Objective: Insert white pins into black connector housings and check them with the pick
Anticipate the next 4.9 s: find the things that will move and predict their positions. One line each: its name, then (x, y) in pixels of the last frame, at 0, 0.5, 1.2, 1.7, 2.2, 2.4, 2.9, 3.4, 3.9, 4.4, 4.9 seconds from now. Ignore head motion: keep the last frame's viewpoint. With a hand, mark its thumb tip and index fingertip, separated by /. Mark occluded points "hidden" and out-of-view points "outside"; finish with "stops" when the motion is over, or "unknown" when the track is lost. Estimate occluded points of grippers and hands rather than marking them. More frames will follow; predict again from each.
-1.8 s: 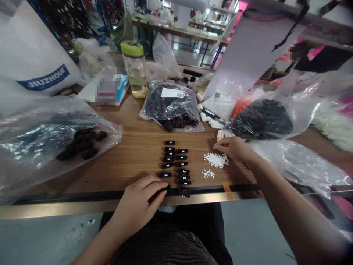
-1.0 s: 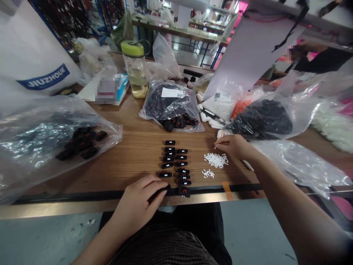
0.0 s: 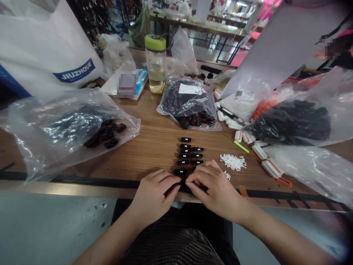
green-handled pick: (242, 147) (242, 147) (242, 147) (242, 147) (242, 147) (242, 147) (242, 147) (242, 147) (242, 147) (239, 146) (237, 131)
small white pin: hidden hidden hidden hidden (242, 157) (242, 157) (182, 184) hidden hidden hidden hidden
left hand: (177, 185)/(181, 182) (176, 185)/(180, 184) (177, 185)/(181, 182) (177, 185)/(182, 184) (178, 186)/(181, 183) (178, 186)/(180, 183) (177, 185)/(179, 185) (176, 185)/(177, 186) (176, 185)/(178, 184) (174, 184)/(177, 179) (187, 139)/(189, 137)
right hand: (188, 183)/(189, 188) (184, 184)/(183, 189) (235, 151)/(238, 159) (244, 158)/(246, 162) (244, 156)/(246, 161) (243, 156)/(245, 160) (186, 184)/(188, 189) (182, 183)/(185, 190) (204, 170)/(200, 171) (244, 150)/(242, 152) (234, 131)/(231, 132)

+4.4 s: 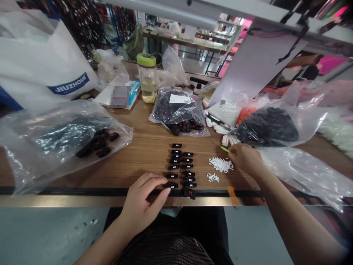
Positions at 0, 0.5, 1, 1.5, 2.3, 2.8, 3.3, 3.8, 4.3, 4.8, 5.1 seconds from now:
green-handled pick: (226, 149) (221, 136) (208, 129) (195, 129) (194, 131) (195, 130) (193, 131) (187, 137) (194, 135) (189, 138) (190, 138)
left hand: (164, 188)/(167, 183) (178, 145)/(180, 143) (175, 145)/(178, 142) (176, 147)/(177, 144) (176, 147)/(177, 144) (176, 147)/(177, 145) (176, 147)/(177, 145) (175, 147)/(176, 145) (175, 147)/(177, 144) (176, 147)/(176, 144) (176, 144)/(178, 145)
right hand: (231, 153)/(229, 155) (219, 136)/(217, 137) (205, 128)/(207, 136) (191, 125)/(191, 133) (191, 130)/(189, 136) (191, 129)/(189, 136) (190, 129)/(188, 137) (184, 138)/(183, 143) (190, 135)/(187, 139) (186, 140)/(183, 143) (186, 139)/(184, 142)

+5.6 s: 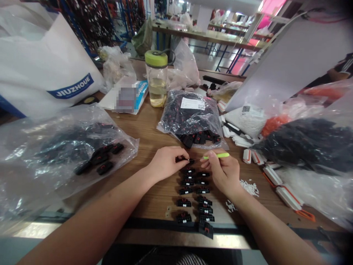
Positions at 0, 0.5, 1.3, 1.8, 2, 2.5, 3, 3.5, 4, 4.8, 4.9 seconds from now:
green-handled pick: (215, 156) (214, 155) (210, 158) (211, 157) (210, 157) (211, 157) (230, 155) (226, 157) (216, 157) (212, 158) (211, 159)
black connector housing: (186, 160) (186, 160) (187, 161) (187, 161) (186, 160) (186, 161) (181, 155) (176, 150) stops
left hand: (187, 162)/(189, 161) (187, 162)/(189, 161) (186, 162)/(190, 161) (185, 162)/(189, 160) (185, 163)/(190, 159) (183, 162)/(188, 159) (187, 171)/(190, 170) (185, 169)/(191, 167) stops
right hand: (210, 153)/(204, 159) (209, 152)/(204, 157) (204, 156)/(200, 160) (206, 155)/(201, 158) (205, 155)/(201, 158) (206, 154)/(201, 158) (224, 152)/(216, 155) (219, 153)/(213, 157) (210, 154)/(205, 159) (205, 156)/(202, 161) (204, 158)/(200, 162)

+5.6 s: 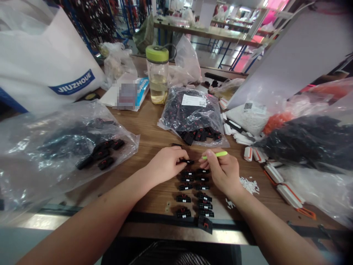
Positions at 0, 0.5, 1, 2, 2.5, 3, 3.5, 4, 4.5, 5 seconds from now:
green-handled pick: (213, 155) (210, 157) (228, 154) (215, 156) (210, 159) (213, 158) (204, 170) (227, 157) (219, 158) (214, 160)
black connector housing: (187, 161) (187, 161) hidden hidden hidden hidden hidden (174, 150) stops
black connector housing: (189, 173) (189, 173) (189, 173) (187, 163) (187, 164) (187, 163) (186, 163) hidden hidden hidden
black connector housing: (186, 179) (186, 179) (186, 179) (186, 179) (186, 179) (186, 179) (186, 179) (185, 176) (186, 165) (186, 166)
left hand: (184, 164)/(187, 164) (184, 164)/(188, 164) (185, 166)/(185, 164) (183, 165)/(187, 165) (183, 165)/(188, 165) (183, 165)/(186, 166) (183, 166)/(186, 165) (187, 177)/(189, 173) (182, 167)/(186, 167) (182, 167)/(185, 168)
right hand: (207, 152)/(202, 158) (202, 156)/(199, 161) (222, 149)/(214, 154) (208, 153)/(203, 158) (202, 158)/(199, 164) (206, 154)/(201, 160) (199, 167)/(196, 172) (220, 152)/(213, 157) (213, 154)/(206, 160) (206, 157)/(201, 163)

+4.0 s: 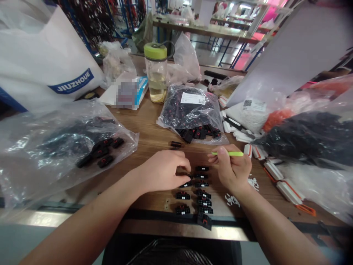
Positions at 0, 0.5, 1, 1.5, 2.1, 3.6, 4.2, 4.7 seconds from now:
green-handled pick: (226, 154) (218, 155) (212, 157) (214, 159) (211, 160) (211, 163) (207, 161) (228, 154)
black connector housing: (184, 173) (185, 163) (185, 164) (185, 163) (185, 164) (184, 164) (184, 163) (172, 149)
left hand: (186, 175)/(188, 171) (182, 165)/(185, 165) (181, 165)/(184, 166) (182, 166)/(186, 166) (182, 166)/(185, 166) (181, 166)/(183, 166) (180, 165)/(182, 166) (187, 184)/(185, 180)
right hand: (219, 149)/(212, 154) (212, 151)/(205, 158) (205, 154)/(200, 161) (205, 156)/(200, 162) (203, 157)/(198, 162) (203, 161)/(198, 165) (201, 160)/(197, 165) (222, 149)/(214, 154)

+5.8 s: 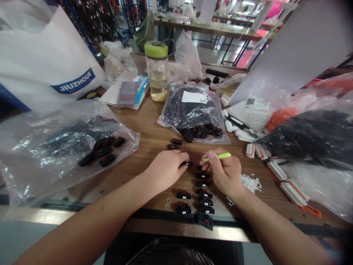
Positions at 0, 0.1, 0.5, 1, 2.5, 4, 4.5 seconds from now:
green-handled pick: (216, 158) (215, 157) (216, 158) (208, 162) (239, 150) (214, 154) (219, 153)
black connector housing: (186, 163) (186, 163) (186, 164) (187, 163) (160, 157) stops
black connector housing: (202, 168) (202, 168) hidden hidden (203, 168) (191, 164) (191, 163)
left hand: (186, 165)/(186, 166) (186, 165)/(186, 165) (186, 165)/(186, 165) (185, 167)/(185, 166) (199, 168)/(203, 167) (188, 166)/(192, 165) (186, 166)/(191, 165)
right hand: (208, 153)/(202, 159) (208, 154)/(202, 159) (207, 154)/(201, 161) (200, 160)/(198, 166) (236, 143)/(223, 149) (207, 152)/(203, 160) (212, 148)/(207, 157)

